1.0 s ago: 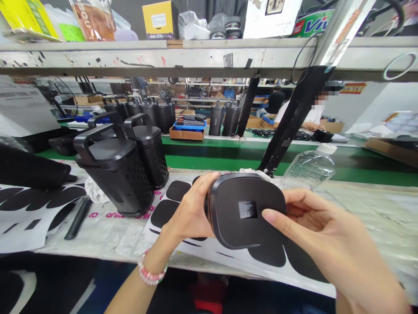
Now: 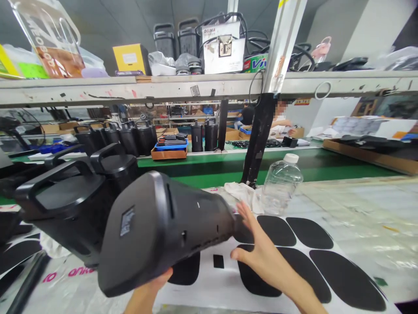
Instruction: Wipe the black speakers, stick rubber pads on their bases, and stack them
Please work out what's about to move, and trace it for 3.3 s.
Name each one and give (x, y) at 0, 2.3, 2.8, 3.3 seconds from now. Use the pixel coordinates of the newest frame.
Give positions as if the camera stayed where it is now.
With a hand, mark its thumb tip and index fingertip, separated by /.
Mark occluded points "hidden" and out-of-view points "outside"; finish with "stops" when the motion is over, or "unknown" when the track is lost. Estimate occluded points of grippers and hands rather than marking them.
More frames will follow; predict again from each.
black speaker with handle: hidden (211, 216) (215, 222) (219, 229)
white wiping cloth: (240, 195) (265, 184) (225, 260) (294, 221)
right hand: (234, 240)/(244, 201) (257, 204)/(255, 203) (242, 242)/(231, 240) (305, 234)/(299, 220)

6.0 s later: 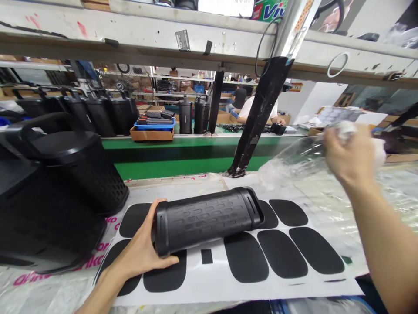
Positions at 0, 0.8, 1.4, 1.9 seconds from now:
black speaker with handle: (208, 220) (200, 216) (208, 216) (216, 229)
white wiping cloth: (362, 144) (311, 186) (267, 220) (289, 213)
clear plastic bottle with white cap: (300, 161) (279, 167) stops
left hand: (172, 248)/(154, 196) (171, 241)/(158, 195) (167, 247)/(159, 208) (173, 278)/(158, 207)

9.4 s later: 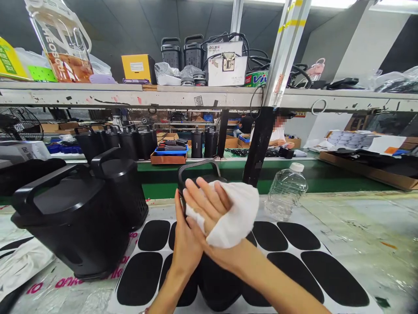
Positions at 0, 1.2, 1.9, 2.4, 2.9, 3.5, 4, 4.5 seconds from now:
black speaker with handle: hidden (211, 235) (230, 231) (225, 229) (217, 234) (204, 235) (205, 236) (188, 218)
white wiping cloth: (232, 214) (252, 216) (224, 213) (276, 241) (232, 193) (266, 262) (264, 264) (262, 215)
right hand: (191, 215)/(182, 191) (255, 199)/(237, 193) (202, 224)/(192, 211) (282, 209)/(271, 212) (246, 199)/(223, 199) (277, 237)/(278, 258) (272, 237)/(269, 251) (257, 197)/(249, 202)

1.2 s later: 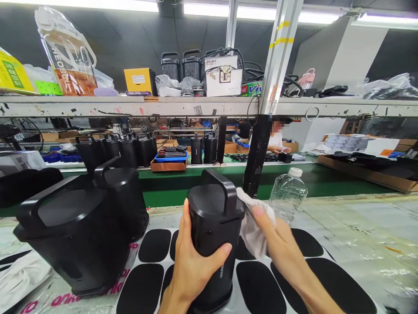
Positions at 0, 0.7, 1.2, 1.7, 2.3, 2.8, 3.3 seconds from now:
black speaker with handle: (214, 244) (233, 239) (228, 237) (220, 243) (207, 244) (208, 245) (190, 227)
white wiping cloth: (255, 223) (227, 221) (280, 248) (233, 201) (271, 271) (269, 274) (264, 221)
left hand: (223, 242)/(184, 201) (235, 244)/(211, 213) (236, 258)/(183, 215) (233, 273)/(185, 218) (209, 225)/(174, 198) (214, 227)/(176, 196) (205, 239)/(200, 220)
right hand: (256, 206)/(239, 200) (205, 233)/(195, 219) (284, 215)/(273, 219) (247, 206)/(225, 206) (280, 245)/(283, 267) (276, 245)/(273, 260) (259, 204)/(250, 209)

